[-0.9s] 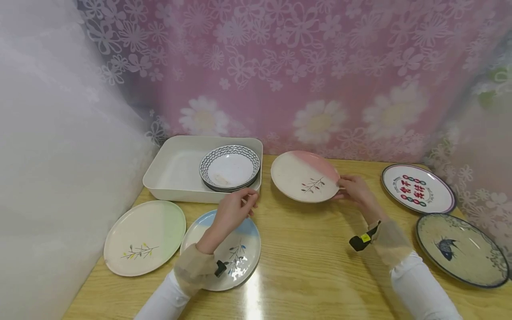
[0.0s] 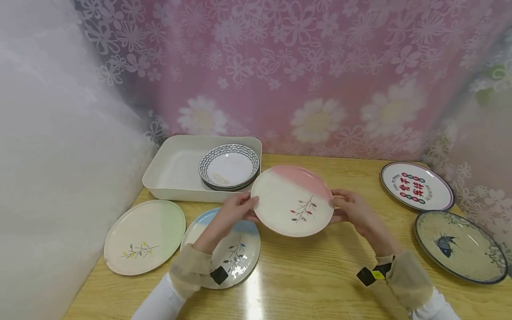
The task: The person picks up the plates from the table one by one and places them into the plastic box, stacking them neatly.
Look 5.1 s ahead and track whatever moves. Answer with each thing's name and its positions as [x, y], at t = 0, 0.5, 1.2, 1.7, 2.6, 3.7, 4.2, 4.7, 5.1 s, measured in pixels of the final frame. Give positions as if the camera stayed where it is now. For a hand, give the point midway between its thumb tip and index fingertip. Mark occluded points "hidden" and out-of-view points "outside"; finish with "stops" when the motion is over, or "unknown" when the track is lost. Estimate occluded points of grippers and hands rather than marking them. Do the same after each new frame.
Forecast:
pink and cream plate: [292, 201] [291, 210] [286, 204] [279, 196] [249, 166] [228, 163] stops
left hand: [264, 197] [264, 208] [257, 202] [249, 193] [224, 173] [208, 172] stops
right hand: [332, 197] [332, 207] [328, 202] [322, 192] [321, 196] [324, 203] stops

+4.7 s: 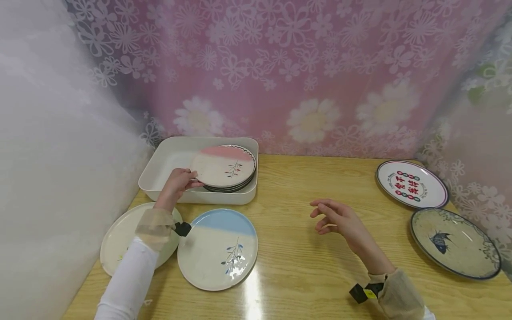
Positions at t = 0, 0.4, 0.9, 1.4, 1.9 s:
left hand: [205, 173] [204, 176] [206, 178] [201, 169] [226, 166]
right hand: [318, 204] [317, 205] [317, 205] [320, 204] [349, 191]

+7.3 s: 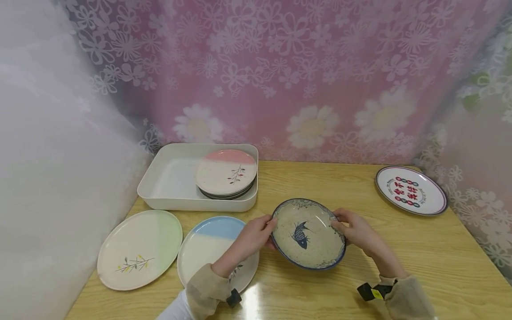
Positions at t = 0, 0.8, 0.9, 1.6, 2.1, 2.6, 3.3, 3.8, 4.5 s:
blue-rimmed fish plate: [309, 234] [306, 234] [306, 234] [297, 220] [259, 177] [232, 164] [228, 168] stops
left hand: [285, 223] [283, 222] [282, 222] [272, 213] [239, 184] [219, 174] [215, 176] [216, 176] [211, 170]
right hand: [334, 219] [332, 219] [332, 220] [331, 205] [335, 205] [338, 208] [349, 206] [350, 205] [362, 201]

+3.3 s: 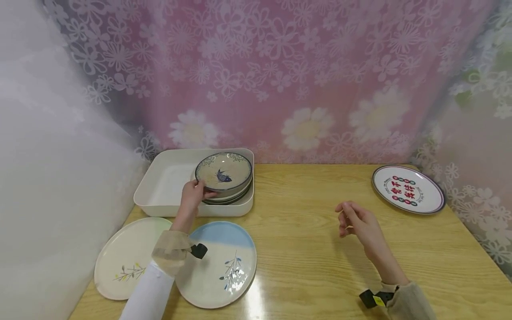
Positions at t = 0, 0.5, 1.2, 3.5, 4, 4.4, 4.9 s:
white plate with red characters: [409, 189] [409, 189] [409, 189] hidden hidden [385, 181] [349, 185]
left hand: [211, 181] [212, 180] [206, 175] [281, 215] stops
right hand: [344, 208] [345, 206] [357, 202] unknown

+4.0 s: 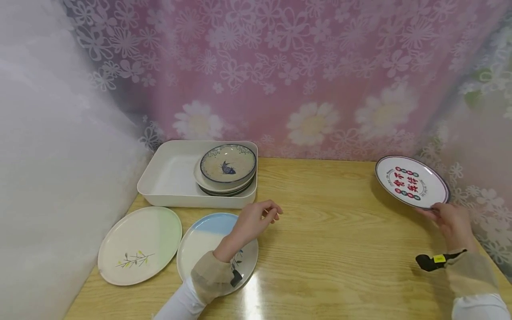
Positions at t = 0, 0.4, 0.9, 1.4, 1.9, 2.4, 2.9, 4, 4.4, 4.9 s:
white plate with red characters: hidden [389, 179] [353, 182] [322, 190] [300, 203] [297, 209] [293, 205] [233, 158] [229, 162] [227, 163]
left hand: [284, 211] [284, 211] [282, 209] [277, 200] [272, 197] [270, 205] [264, 195] [213, 164] [209, 167] [206, 166]

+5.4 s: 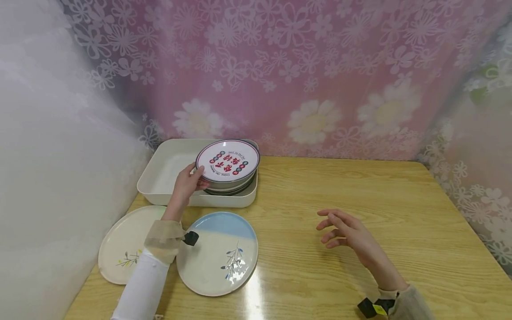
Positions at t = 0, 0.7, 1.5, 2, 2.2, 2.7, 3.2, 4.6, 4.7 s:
blue and cream plate: [218, 253] [218, 253] [218, 253] [218, 254] [218, 254] [218, 254] [231, 254] [272, 240] [273, 240]
left hand: [206, 165] [194, 167] [210, 214] [212, 217] [211, 218] [212, 215] [216, 219] [245, 217] [245, 217]
right hand: [327, 213] [325, 214] [321, 216] [309, 230] [308, 232] [309, 233] [305, 233] [314, 236] [314, 237]

